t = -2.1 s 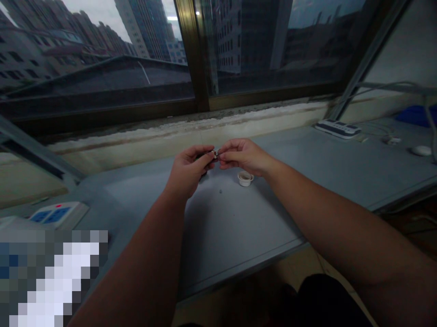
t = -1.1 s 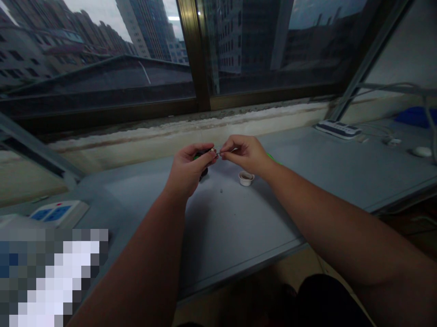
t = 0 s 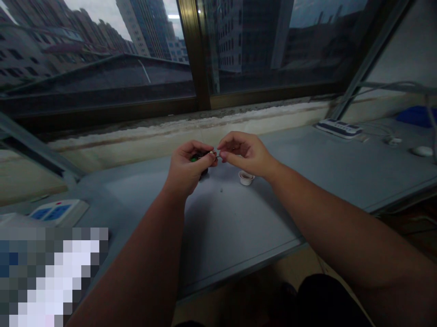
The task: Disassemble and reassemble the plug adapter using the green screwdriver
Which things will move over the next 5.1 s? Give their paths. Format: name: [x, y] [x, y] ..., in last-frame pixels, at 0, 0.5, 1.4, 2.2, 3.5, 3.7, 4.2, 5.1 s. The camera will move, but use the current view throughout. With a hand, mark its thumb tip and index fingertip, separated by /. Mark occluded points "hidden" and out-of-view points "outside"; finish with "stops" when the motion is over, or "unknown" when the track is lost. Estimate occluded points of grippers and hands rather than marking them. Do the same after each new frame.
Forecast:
black plug body with green switch: [201, 157] [192, 143] [194, 149] [204, 161] [203, 160] [204, 159] [191, 159] [197, 157]
black plug housing cover: [204, 173] [204, 173] [226, 153] [223, 142] [205, 157] [204, 156] [192, 156] [200, 153]
left hand: [218, 156]/[209, 153] [200, 144]/[191, 142] [206, 147]/[200, 142] [206, 148]/[210, 151] [209, 154]/[209, 150] [207, 153]/[206, 148] [195, 150]/[194, 149] [198, 150]/[206, 151]
right hand: [220, 157]/[220, 151] [211, 168]/[209, 162] [228, 157]/[215, 149] [225, 152]/[225, 139] [227, 145]/[228, 141] [243, 128]/[244, 128] [254, 152]/[252, 153] [236, 156]/[233, 153]

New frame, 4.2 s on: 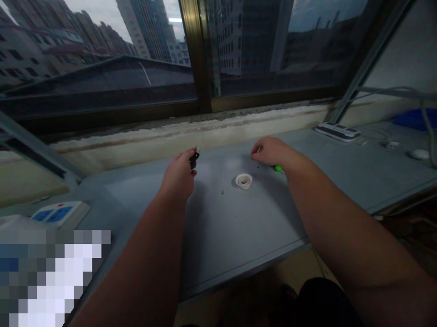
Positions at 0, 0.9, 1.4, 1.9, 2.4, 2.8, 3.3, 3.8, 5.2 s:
black plug body with green switch: [193, 161] [200, 159] [219, 167] [217, 169] [219, 169] [221, 167] [221, 167] [220, 165] [222, 168]
black plug housing cover: [195, 158] [202, 156] [221, 162] stops
left hand: [197, 152]/[196, 151] [201, 152]/[208, 153] [219, 161]/[227, 159] [218, 162]/[223, 160] [219, 161]/[226, 159] [222, 160]/[229, 157] [221, 160]/[227, 155] [220, 160]/[225, 154] [221, 163]/[223, 158]
right hand: [255, 154]/[253, 155] [237, 159]/[235, 155] [231, 161]/[230, 155] [227, 168]/[225, 163] [230, 164]/[224, 160] [225, 164]/[226, 157] [225, 164]/[225, 158] [226, 163]/[222, 160] [228, 165]/[228, 167]

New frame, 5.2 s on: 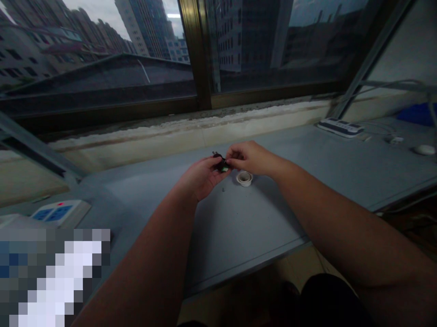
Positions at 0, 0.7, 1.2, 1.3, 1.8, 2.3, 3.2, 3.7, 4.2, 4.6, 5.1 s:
white round lamp socket: [244, 179] [244, 179] [244, 179] [244, 179] [244, 178] [229, 152] [227, 154] [227, 155] [224, 158] [223, 160] [221, 161]
right hand: [228, 163]/[228, 164] [230, 160]/[223, 159] [227, 162]/[222, 163] [227, 163]/[221, 163] [242, 187]/[236, 176] [232, 158]/[225, 144] [231, 162]/[226, 148] [232, 162]/[225, 150] [230, 164]/[221, 155] [227, 166]/[219, 158] [226, 167]/[219, 160]

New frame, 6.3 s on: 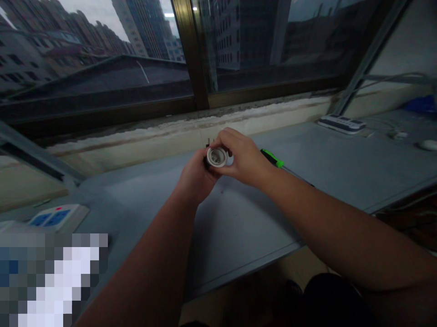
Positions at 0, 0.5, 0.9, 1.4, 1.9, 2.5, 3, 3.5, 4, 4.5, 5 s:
white round lamp socket: [217, 156] [215, 155] [216, 157] [216, 159] [216, 157] [206, 162] [213, 161] [215, 162] [215, 162] [214, 161] [210, 160]
black plug body with green switch: [207, 161] [205, 154] [206, 157] [206, 159] [207, 160] [208, 148] [207, 166] [208, 167] [208, 168] [207, 167] [203, 165]
green and black screwdriver: [276, 161] hidden hidden hidden hidden [272, 162] [260, 112] [255, 117] [254, 118] [253, 119] [245, 121]
left hand: [215, 150]/[219, 149] [209, 146]/[213, 146] [209, 149]/[211, 150] [212, 149]/[214, 150] [213, 147]/[217, 148] [207, 145]/[219, 145] [210, 147]/[215, 141] [214, 148]/[217, 143] [213, 148]/[216, 143] [212, 148]/[216, 143] [207, 146]/[208, 142]
right hand: [215, 163]/[214, 155] [217, 165]/[210, 149] [220, 167]/[210, 152] [221, 169]/[209, 157] [215, 166]/[207, 148] [260, 161]/[264, 158] [268, 93]/[274, 90] [251, 109]/[264, 86] [247, 115]/[261, 82] [244, 118]/[262, 88] [263, 111]/[257, 83]

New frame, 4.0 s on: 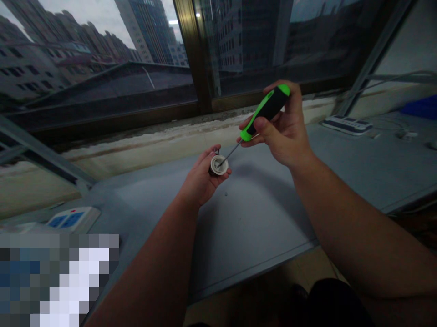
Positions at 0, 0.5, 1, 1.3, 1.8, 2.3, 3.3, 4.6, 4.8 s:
green and black screwdriver: [257, 124] [256, 124] [248, 126] [247, 131] [253, 141] [246, 141] [235, 149] [245, 150] [243, 147]
right hand: [249, 121]/[263, 88] [247, 124]/[264, 94] [265, 118]/[259, 91] [245, 130]/[265, 99] [253, 144]/[276, 108] [272, 153]/[276, 120] [244, 166]/[264, 136] [240, 163]/[269, 148] [265, 166]/[276, 132]

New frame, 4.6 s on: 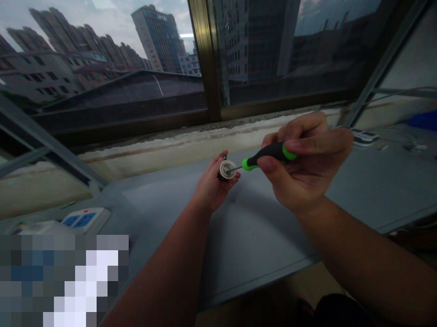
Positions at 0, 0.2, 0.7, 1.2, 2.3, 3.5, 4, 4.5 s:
white round lamp socket: [227, 170] [226, 169] [224, 168] [223, 169] [226, 168] [238, 166] [236, 164] [235, 174]
black plug body with green switch: [221, 175] [220, 174] [218, 174] [217, 174] [220, 175] [226, 166] [227, 170] [225, 175]
green and black screwdriver: [260, 159] [258, 156] [255, 156] [253, 154] [260, 153] [295, 125] [306, 117] [278, 131]
left hand: [224, 157]/[226, 152] [223, 157]/[225, 152] [221, 157]/[224, 151] [220, 157]/[223, 152] [222, 158]/[225, 151] [233, 164]/[228, 159] [243, 176]/[234, 156] [246, 182]/[238, 171]
right hand: [256, 172]/[285, 158] [280, 175]/[294, 145] [273, 167]/[283, 147] [263, 169]/[283, 147] [259, 160]/[293, 141] [281, 142]/[357, 94] [290, 122]/[364, 76] [266, 142]/[316, 95]

